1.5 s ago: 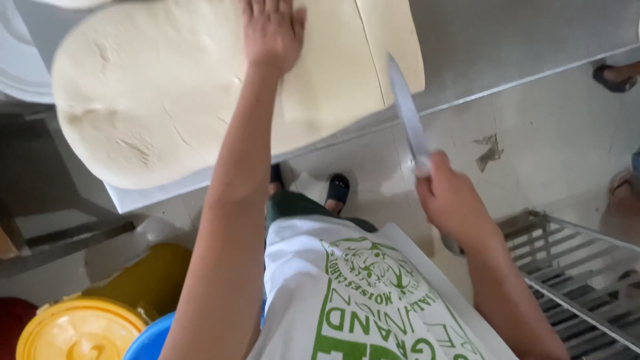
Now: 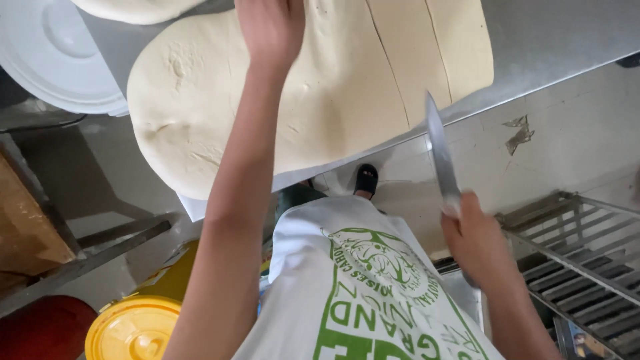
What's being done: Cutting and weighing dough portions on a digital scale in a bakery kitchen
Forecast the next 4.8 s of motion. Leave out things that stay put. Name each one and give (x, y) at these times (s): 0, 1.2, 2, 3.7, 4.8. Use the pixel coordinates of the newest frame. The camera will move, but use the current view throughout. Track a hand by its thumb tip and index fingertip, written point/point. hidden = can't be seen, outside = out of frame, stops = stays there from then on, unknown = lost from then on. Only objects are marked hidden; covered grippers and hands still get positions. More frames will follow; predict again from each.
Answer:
large kitchen knife: (445, 175) (398, 230) (268, 49) (510, 11) (587, 43)
long dough strip: (462, 42) (462, 42) (462, 42) (446, 25) (550, 48)
left hand: (314, 14)/outside (287, 34)/(277, 15) (277, 53)/(261, 15) outside (571, 22)/(567, 1)
right hand: (445, 211)/(458, 216) (409, 262)/(416, 254) (284, 74)/(287, 67) (471, 41)/(490, 34) (604, 76)/(607, 76)

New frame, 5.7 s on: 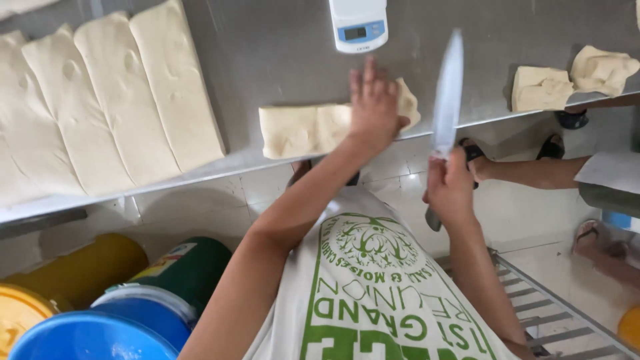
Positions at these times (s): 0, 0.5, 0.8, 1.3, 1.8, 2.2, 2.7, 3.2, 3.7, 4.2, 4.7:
large kitchen knife: (445, 125) (501, 154) (470, 166) (469, 145) (476, 135) (407, 127) (405, 131) (419, 129) (407, 124) (407, 124) (460, 123)
square dough portion: (400, 106) outside outside outside stops
small dough scrap: hidden outside outside outside (409, 93) (408, 97) (407, 98) (399, 93) (408, 96) (409, 94) (431, 98)
thin dough trimmings: hidden hidden hidden hidden hidden hidden hidden (376, 119) (348, 85) stops
left hand: (407, 116)/(390, 83) outside outside outside (392, 88)/(389, 79) (386, 104)/(382, 87) (392, 133)/(397, 119) (374, 124)/(387, 119) (392, 115)/(391, 97) (385, 128)/(383, 124) (432, 103)/(430, 86)
right hand: (435, 159)/(438, 165) (472, 177)/(469, 181) (448, 184)/(445, 190) (452, 168)/(452, 163) (456, 156)/(455, 165) (413, 163)/(422, 160) (413, 164)/(421, 161) (422, 164)/(429, 168) (413, 159)/(421, 157) (417, 158)/(423, 151) (446, 149)/(446, 163)

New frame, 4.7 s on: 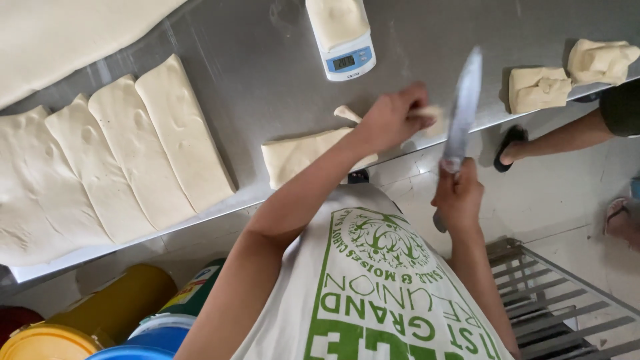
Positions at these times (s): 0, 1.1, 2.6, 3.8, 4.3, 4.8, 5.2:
large kitchen knife: (457, 135) (457, 146) (420, 144) (452, 143) (476, 155) (454, 141) (454, 144)
small dough scrap: (425, 113) (338, 7) (405, 100) (407, 97) (358, 12) (334, 16) (334, 16)
thin dough trimmings: (346, 113) (318, 90) (265, 96) stops
left hand: (426, 119)/(422, 102) (338, 109)/(336, 95) (402, 126)/(394, 98) (294, 104)/(274, 85) (357, 36)/(362, 8) (277, 30)/(280, 8) (300, 31)/(304, 14)
right hand: (446, 162)/(448, 175) (447, 173)/(444, 184) (419, 175)/(426, 179) (440, 169)/(442, 177) (456, 184)/(455, 192) (440, 168)/(442, 177) (441, 173)/(442, 180)

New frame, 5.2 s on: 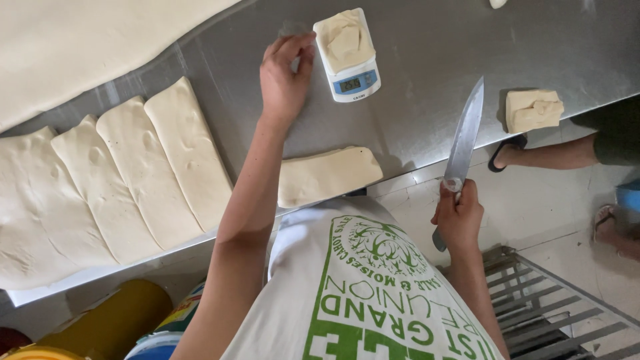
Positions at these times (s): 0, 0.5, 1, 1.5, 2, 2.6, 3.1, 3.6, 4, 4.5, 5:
large kitchen knife: (459, 160) (445, 165) (404, 156) (422, 159) (459, 166) (441, 161) (441, 174) (506, 234) (483, 198) (349, 182) (348, 179)
long dough strip: (328, 175) (328, 175) (328, 175) (328, 175) (328, 175) (328, 175) (328, 175) (328, 175) (328, 175) (328, 175) (297, 180)
square dough portion: (345, 42) (345, 42) (345, 42) (345, 42) (345, 42) (345, 42) (353, 37) (504, 29) (507, 101) stops
small dough scrap: (344, 38) (397, 126) (395, 123) (395, 123) (382, 60) (340, 36) hidden hidden hidden hidden hidden
left hand: (311, 51)/(315, 36) (389, 137)/(391, 125) (384, 137)/(383, 129) (298, 124)/(284, 110) (381, 66)/(377, 50) (249, 3)/(258, 0) (346, 60)/(362, 36) (469, 62)/(477, 52) (432, 128)/(438, 104) (332, 160)/(322, 140) (331, 173)/(328, 147)
right hand: (447, 187)/(448, 195) (435, 188)/(439, 198) (416, 186)/(423, 180) (421, 184)/(429, 186) (446, 189)/(449, 198) (431, 185)/(434, 194) (429, 197)/(434, 206) (482, 252)/(481, 265) (464, 231)/(465, 234) (359, 216)/(366, 210) (357, 216)/(364, 204)

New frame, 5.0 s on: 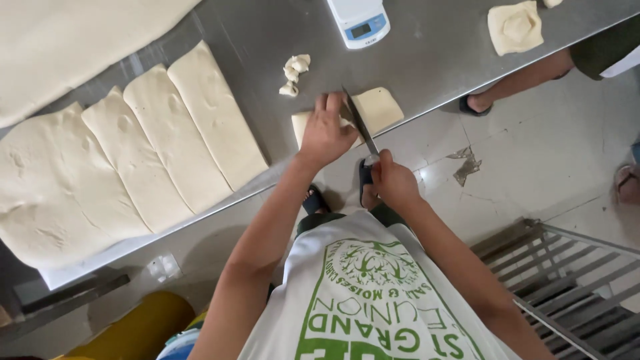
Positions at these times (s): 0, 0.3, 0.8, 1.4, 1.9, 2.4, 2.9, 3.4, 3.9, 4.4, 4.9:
large kitchen knife: (366, 137) (447, 128) (522, 101) (474, 73) (461, 80) (457, 85) (440, 69) (329, 108) (337, 125) (444, 111) (479, 35)
long dough strip: (320, 126) (331, 134) (331, 134) (331, 134) (331, 134) (330, 133) (347, 86) (305, 87) (309, 77) stops
thin dough trimmings: (293, 74) (293, 74) (293, 74) (301, 72) outside outside stops
square dough portion: (378, 109) (387, 115) outside stops
left hand: (349, 130)/(344, 100) (386, 135)/(382, 103) outside (288, 109)/(300, 69) (357, 3)/outside (324, 157)/(297, 140) (345, 94)/(323, 85) (290, 131)/(278, 125) (339, 99)/(341, 92) (335, 6)/outside outside
right hand: (379, 172)/(384, 161) (440, 154)/(440, 154) (511, 125)/(509, 132) (470, 99)/(473, 107) (461, 105)/(458, 112) (456, 109)/(457, 117) (443, 96)/(445, 103) (362, 129)/(367, 122) (353, 140)/(359, 134) (461, 131)/(464, 136) (483, 66)/(483, 73)

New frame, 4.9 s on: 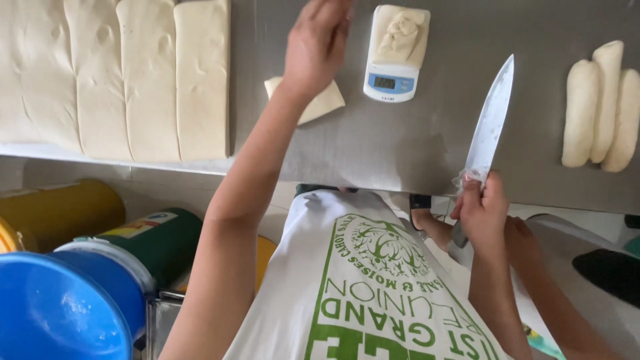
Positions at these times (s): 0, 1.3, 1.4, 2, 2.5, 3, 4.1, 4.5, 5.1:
large kitchen knife: (483, 150) (296, 125) (295, 124) (377, 184) (469, 173) (475, 136) (395, 85) (454, 125) (469, 160)
left hand: (342, 22)/(355, 4) (280, 104)/(277, 89) (282, 105)/(279, 91) (399, 37)/(398, 21) (327, 14)/outside (409, 62)/(420, 34) (361, 101)/(368, 94) (325, 85)/(319, 62) (396, 26)/(404, 11)
right hand: (469, 180)/(466, 185) (300, 158)/(310, 156) (298, 161)/(309, 157) (367, 200)/(372, 211) (452, 194)/(453, 200) (461, 157)/(458, 169) (407, 124)/(414, 118) (440, 150)/(439, 162) (453, 181)/(450, 190)

